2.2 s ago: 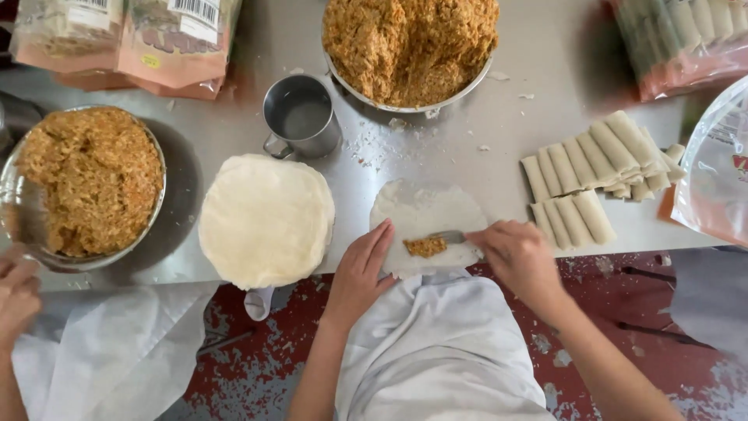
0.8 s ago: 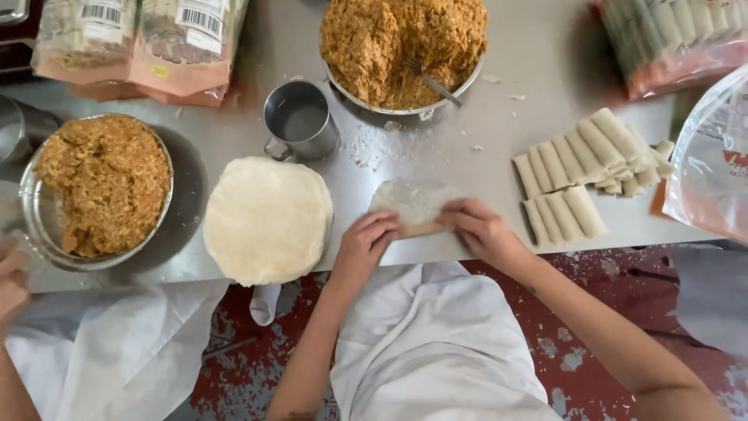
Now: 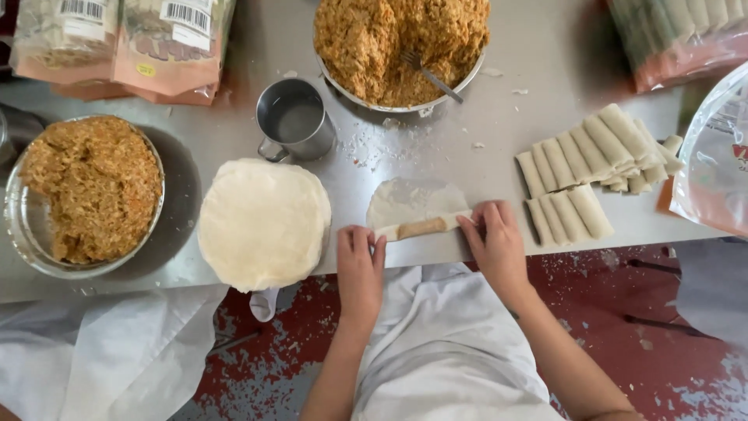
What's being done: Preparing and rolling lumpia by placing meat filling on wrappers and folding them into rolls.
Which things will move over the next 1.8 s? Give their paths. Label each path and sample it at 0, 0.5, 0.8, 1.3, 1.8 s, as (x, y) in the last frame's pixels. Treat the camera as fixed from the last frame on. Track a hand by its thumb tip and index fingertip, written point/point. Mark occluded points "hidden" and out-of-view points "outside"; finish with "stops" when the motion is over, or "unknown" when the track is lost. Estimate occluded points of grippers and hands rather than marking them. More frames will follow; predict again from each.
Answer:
lumpia wrapper with filling: (421, 221) (418, 212) (418, 212) (416, 205) (412, 185)
left hand: (385, 239)/(372, 245) (429, 239)/(417, 215) (414, 236)/(415, 220) (412, 213)/(411, 201) (400, 189)/(404, 177)
right hand: (457, 221)/(479, 223) (430, 231)/(424, 223) (430, 232)/(424, 218) (430, 208)/(429, 198) (428, 183)/(422, 176)

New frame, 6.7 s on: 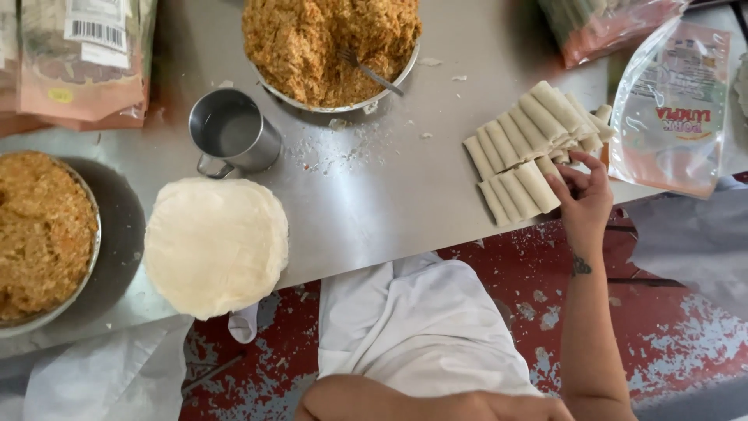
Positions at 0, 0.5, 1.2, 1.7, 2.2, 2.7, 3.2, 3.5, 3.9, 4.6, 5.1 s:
thin round lumpia wrapper: hidden hidden (213, 250) (235, 257) (372, 241) (367, 239) (354, 212) (362, 218) (360, 221) (352, 224) (353, 225)
right hand: (550, 175)/(572, 158) (546, 175)/(553, 165) (595, 165)/(588, 164) (344, 271)/(342, 221) (408, 224)/(406, 229) (414, 230)/(413, 226) (430, 226)/(402, 213) (400, 239)/(398, 209) (408, 244)/(402, 216) (395, 255)/(392, 221) (394, 242)/(390, 216)

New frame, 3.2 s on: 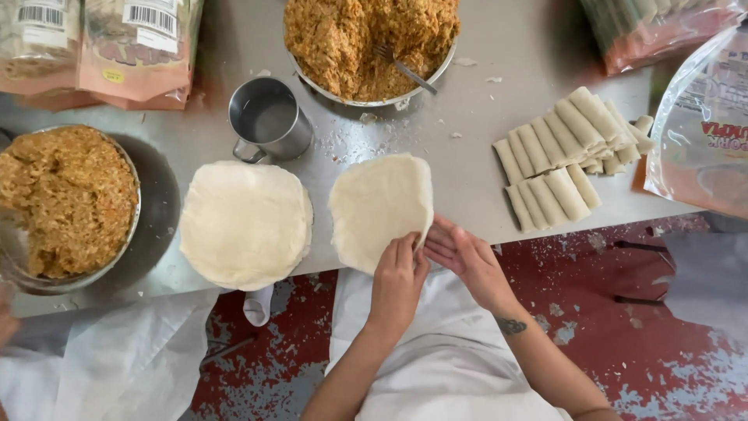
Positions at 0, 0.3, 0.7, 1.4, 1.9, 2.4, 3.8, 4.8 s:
thin round lumpia wrapper: (381, 212) (388, 218) (386, 220) (378, 223) (379, 224) (385, 228) (410, 251) (426, 256)
bunch of round lumpia wrappers: hidden hidden hidden hidden hidden hidden (394, 230) (382, 241)
left hand: (418, 253)/(416, 238) (418, 254)/(416, 249) (435, 264)/(412, 235) (407, 258)/(406, 257) (402, 256)/(401, 259) (409, 261)/(407, 266) (424, 253)/(424, 249) (394, 235)/(368, 220)
right hand: (456, 231)/(428, 216) (425, 242)/(424, 211) (432, 247)/(427, 219) (419, 257)/(417, 223) (419, 244)/(416, 218) (423, 193)/(422, 179) (417, 246)/(425, 213) (444, 258)/(454, 249)

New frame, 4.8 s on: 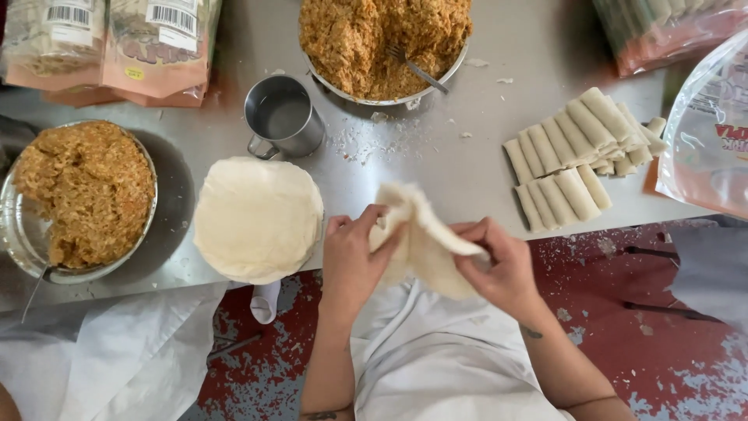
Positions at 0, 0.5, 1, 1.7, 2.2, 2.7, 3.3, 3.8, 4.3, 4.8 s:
thin round lumpia wrapper: (435, 248) (439, 248) (441, 243) (428, 221) (433, 228) (437, 221) (425, 221) (430, 222) (437, 208) (436, 207)
bunch of round lumpia wrappers: (392, 232) (391, 237) (358, 245) (354, 245) (375, 250) (366, 248) (233, 221) (260, 218) stops
left hand: (404, 226)/(378, 211) (380, 228)/(380, 221) (352, 240)/(351, 246) (345, 232)/(342, 245) (358, 212)/(354, 227) (341, 235)/(336, 257) (246, 211)/(214, 201) (313, 213)/(280, 194) (450, 255)/(451, 251) (479, 258)/(465, 236)
right hand: (453, 250)/(463, 242) (437, 229)/(437, 218) (459, 225)/(460, 223) (451, 204)/(462, 193) (387, 198)/(396, 196) (414, 180)/(422, 182) (437, 192)/(443, 185) (463, 267)/(463, 264) (476, 256)/(474, 227) (475, 252)/(475, 222)

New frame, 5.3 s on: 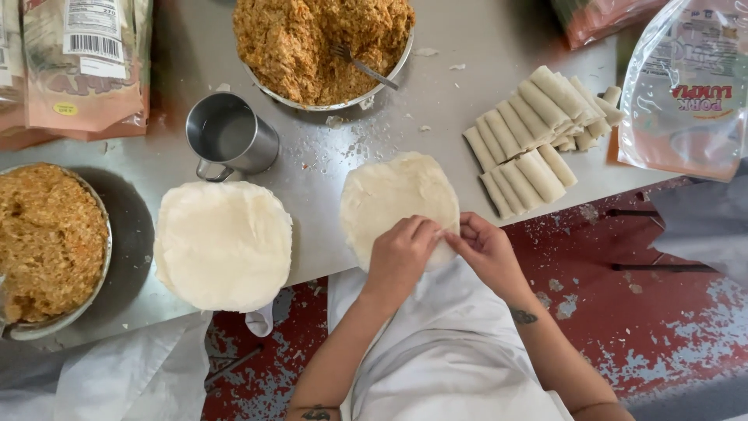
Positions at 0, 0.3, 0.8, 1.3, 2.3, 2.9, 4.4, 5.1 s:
thin round lumpia wrapper: (400, 212) (398, 226) (408, 242) (286, 293) (204, 399) (358, 222) (392, 226) (401, 234)
few round lumpia wrappers: hidden hidden hidden (399, 238) (227, 235) (230, 242) stops
left hand: (437, 234)/(432, 230) (424, 223)/(414, 216) (400, 213)/(393, 206) (234, 301)/(248, 312) (246, 376)/(217, 358) (405, 241)/(388, 220) (386, 211)/(379, 208) (376, 205)/(369, 203)
right hand: (447, 241)/(444, 220) (440, 233)/(443, 215) (434, 213)/(438, 206) (433, 197)/(455, 213) (270, 165)/(278, 142) (425, 218)/(408, 214) (411, 209)/(408, 193) (416, 201)/(420, 191)

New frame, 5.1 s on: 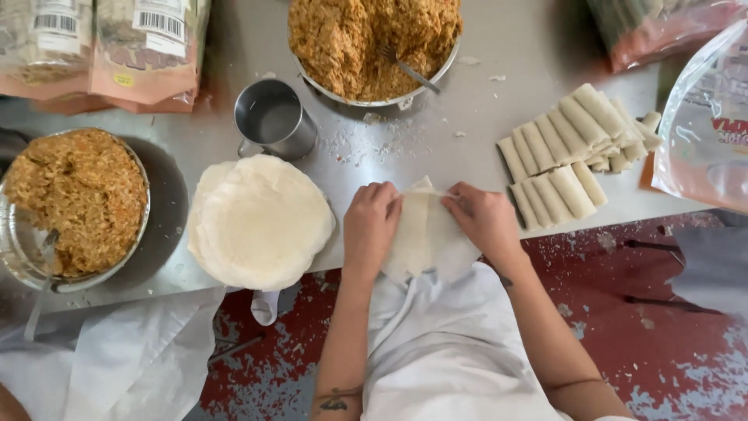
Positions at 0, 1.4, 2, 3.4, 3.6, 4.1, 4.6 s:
thin round lumpia wrapper: (425, 233) (368, 294) (412, 212) (408, 219) (408, 219) (412, 208) (413, 211)
left hand: (405, 202)/(399, 198) (380, 304)/(370, 254) (400, 256)/(390, 245) (432, 232)/(413, 189) (428, 245)/(393, 205) (391, 234)/(371, 202) (425, 212)/(403, 176)
right hand: (443, 203)/(448, 194) (383, 300)/(368, 298) (473, 217)/(453, 214) (298, 124)/(303, 106) (406, 188)/(382, 161) (399, 209)/(377, 186) (430, 168)/(416, 142)

